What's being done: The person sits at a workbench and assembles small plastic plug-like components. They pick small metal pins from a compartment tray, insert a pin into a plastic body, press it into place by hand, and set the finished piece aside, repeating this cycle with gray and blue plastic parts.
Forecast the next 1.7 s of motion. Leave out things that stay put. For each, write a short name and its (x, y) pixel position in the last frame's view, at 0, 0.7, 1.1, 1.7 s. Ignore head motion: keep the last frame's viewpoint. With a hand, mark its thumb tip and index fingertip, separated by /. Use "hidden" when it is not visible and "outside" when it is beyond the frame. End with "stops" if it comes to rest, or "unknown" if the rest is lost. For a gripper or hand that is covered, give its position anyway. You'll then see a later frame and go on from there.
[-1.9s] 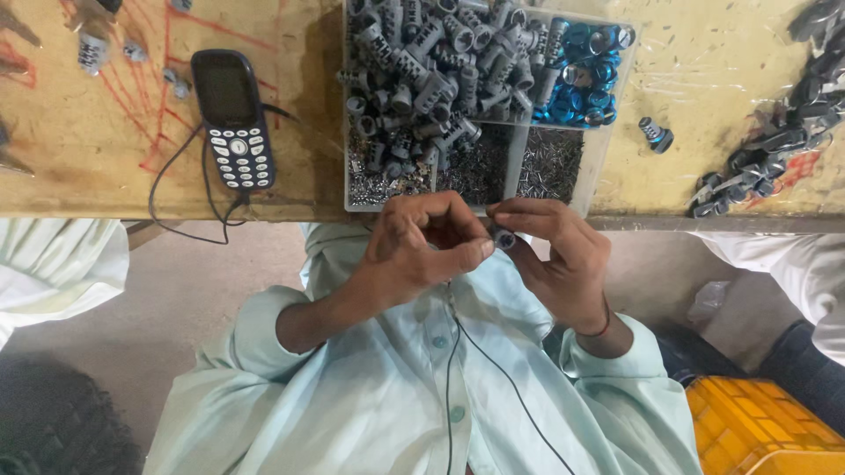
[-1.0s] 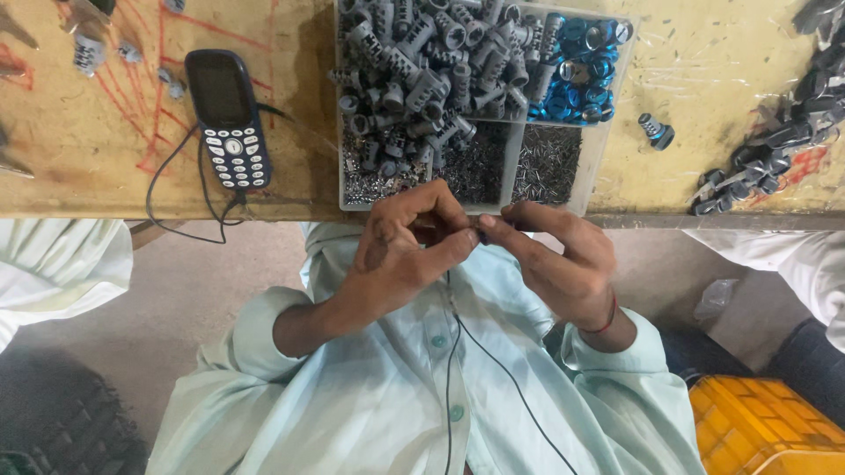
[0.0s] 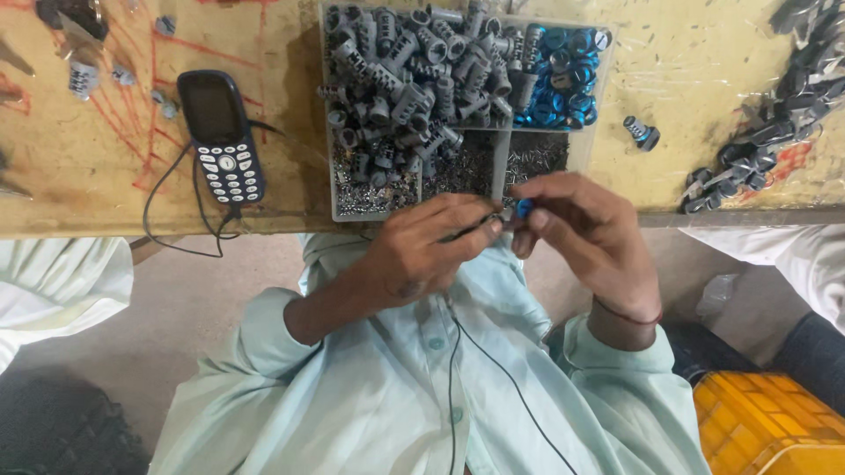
gray lock cylinder with blue cap: (502, 215) (489, 242) (489, 267) (484, 244)
left hand: (466, 245)/(493, 227) (477, 260)/(483, 247) (491, 277)/(507, 251) (484, 255)/(498, 236)
right hand: (540, 212)/(529, 184) (510, 249)/(515, 207) (499, 275)/(503, 223) (706, 113)/(746, 77)

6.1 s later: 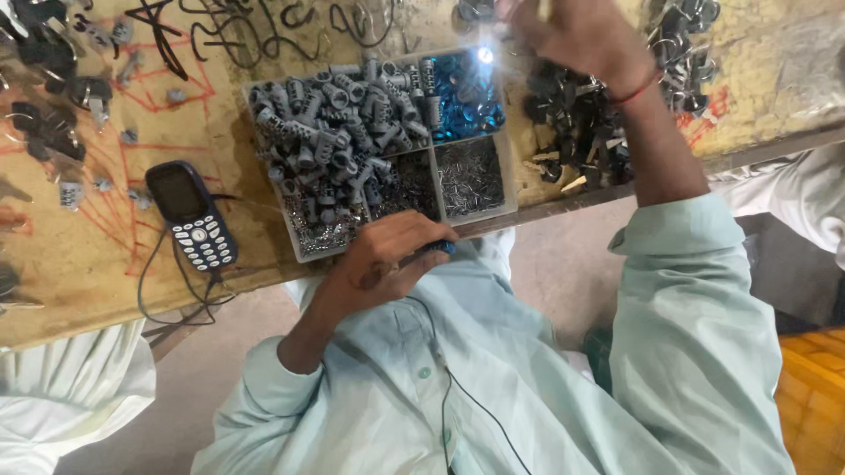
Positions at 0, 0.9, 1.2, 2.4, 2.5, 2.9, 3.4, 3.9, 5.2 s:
gray lock cylinder with blue cap: (442, 247) (435, 250) (442, 258) (454, 268) (456, 267) (459, 259) (577, 178) (546, 124) (546, 124)
black-headed keys on a ring: hidden hidden hidden (557, 206) (565, 164) (512, 251) (592, 198) (548, 157) (548, 157)
left hand: (445, 259)/(449, 239) (432, 261)/(441, 240) (443, 269)/(448, 247) (458, 287)/(464, 258) (456, 283)/(463, 258) (454, 275)/(459, 246) (449, 291)/(427, 236) (346, 272)/(348, 248) (423, 250)/(422, 233)

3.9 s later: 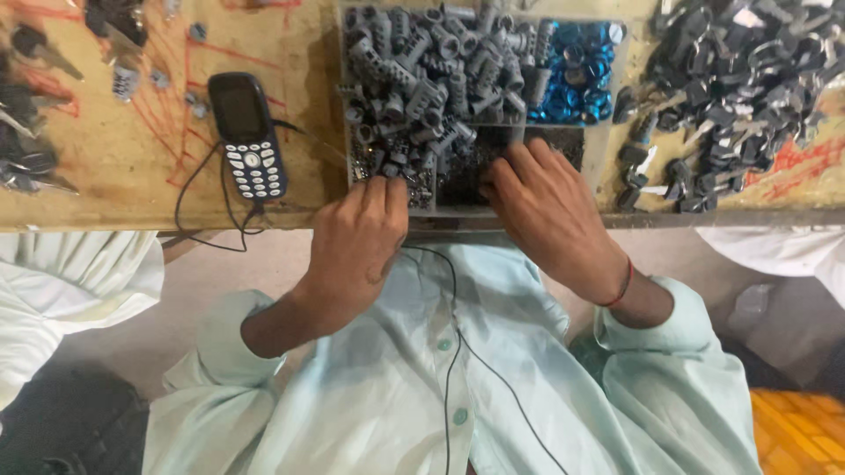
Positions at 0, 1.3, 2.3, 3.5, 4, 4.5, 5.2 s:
left hand: (381, 230)/(391, 207) (471, 230)/(478, 214) (408, 212)/(404, 203) (447, 195)/(447, 191) (448, 205)/(457, 185) (469, 209)/(472, 190) (476, 234)/(488, 213)
right hand: (482, 193)/(493, 181) (497, 225)/(503, 217) (536, 203)/(537, 191) (521, 200)/(528, 193) (499, 209)/(503, 204) (506, 205)/(510, 201) (500, 214)/(502, 209)

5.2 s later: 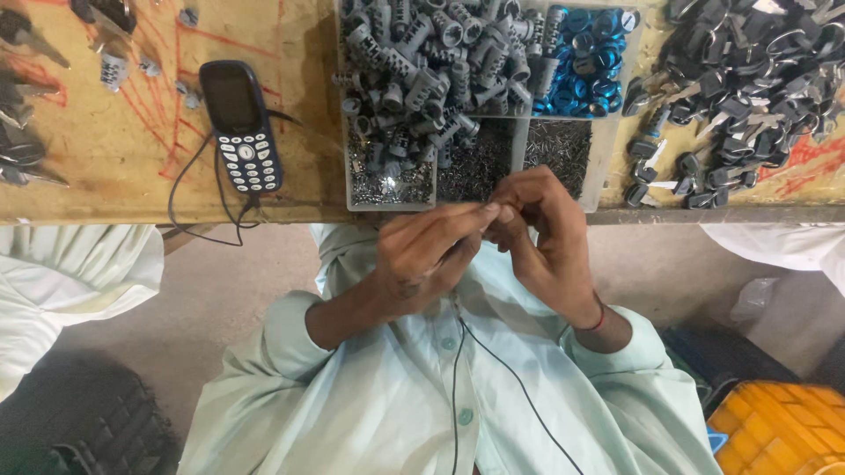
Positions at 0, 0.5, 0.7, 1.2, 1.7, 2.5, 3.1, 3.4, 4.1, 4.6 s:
gray lock cylinder with blue cap: (494, 227) (498, 224) (502, 221) (499, 219) (491, 236) (484, 222) (496, 227) (503, 239) (489, 261) (498, 239)
left hand: (478, 228)/(490, 207) (482, 224)/(485, 207) (488, 230)/(488, 212) (489, 230)/(480, 190) (484, 240)/(491, 229) (485, 225)/(488, 218) (493, 224)/(502, 216) (491, 247)/(499, 238) (479, 270)/(482, 264) (493, 244)/(497, 235)
right hand: (502, 208)/(505, 202) (522, 210)/(518, 201) (522, 213)/(515, 201) (513, 217)/(518, 209) (508, 232)/(500, 209) (566, 186)/(580, 179) (509, 238)/(519, 228) (522, 255)/(528, 248) (495, 258)/(512, 234) (490, 157)/(506, 135)

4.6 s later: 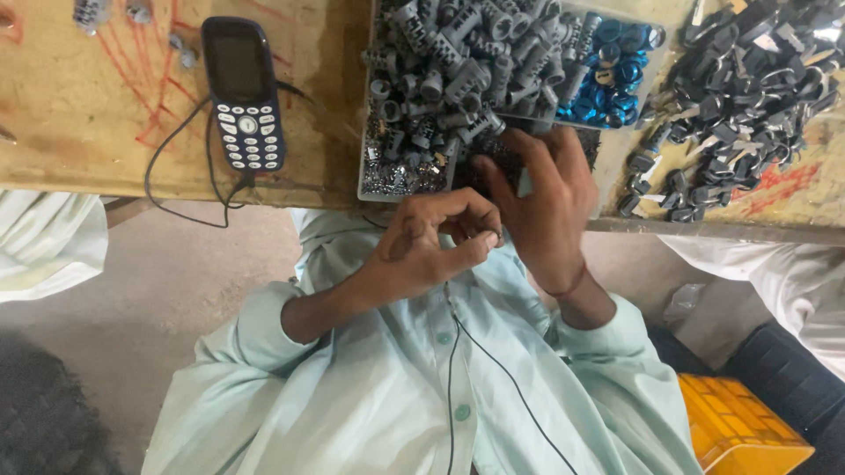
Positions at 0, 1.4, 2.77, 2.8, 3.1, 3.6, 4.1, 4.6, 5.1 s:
gray lock cylinder with blue cap: (656, 137) (656, 137) (656, 137) (656, 137) (656, 137) (585, 177) (522, 212) (492, 177) hidden
black-headed keys on a ring: (639, 173) (639, 173) (639, 173) (639, 173) (638, 176) (674, 191) (558, 237) (525, 222) hidden
gray lock cylinder with blue cap: (496, 237) (496, 237) (497, 243) (497, 247) (503, 260) (530, 245) (510, 249) (515, 249) hidden
left hand: (492, 243)/(494, 233) (499, 247)/(497, 229) (491, 255)/(500, 236) (498, 253)/(512, 226) (502, 269)/(513, 245) (526, 261)/(534, 233) (509, 259)/(516, 227) (510, 261)/(517, 230) (416, 199)/(411, 170)
right hand: (493, 155)/(513, 135) (539, 188)/(549, 164) (501, 251)/(512, 225) (497, 250)/(507, 222) (605, 214)/(615, 184) (678, 190)/(700, 188) (541, 243)/(602, 242) (493, 274)/(537, 217) (501, 202)/(504, 194)

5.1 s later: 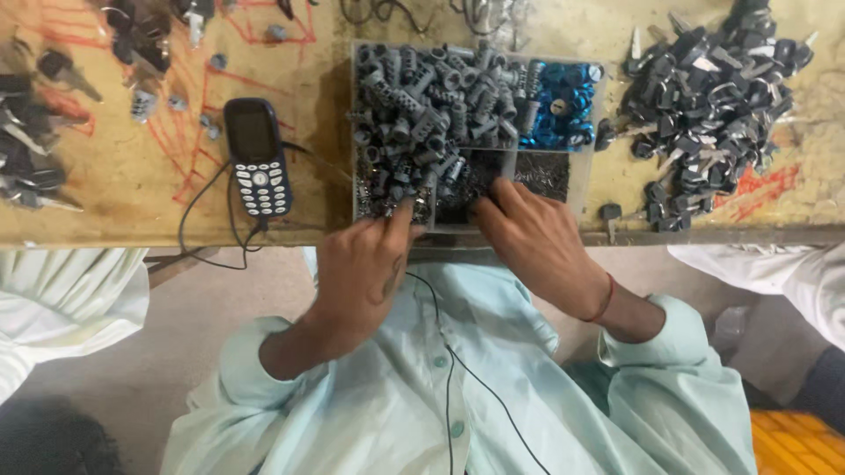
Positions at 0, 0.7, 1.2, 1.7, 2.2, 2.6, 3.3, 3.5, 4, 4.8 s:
left hand: (415, 234)/(408, 208) (405, 226)/(399, 224) (444, 241)/(440, 227) (475, 249)/(487, 233) (484, 259)/(499, 248) (477, 266)/(488, 246) (478, 257)/(480, 247) (481, 257)/(481, 248) (480, 259)/(480, 251) (493, 261)/(495, 253)
right hand: (496, 230)/(497, 223) (477, 213)/(482, 199) (492, 217)/(489, 218) (501, 239)/(486, 246) (508, 247)/(498, 254) (498, 251)/(508, 241) (534, 203)/(548, 195) (530, 214)/(539, 200) (537, 204)/(538, 198) (505, 269)/(512, 260)

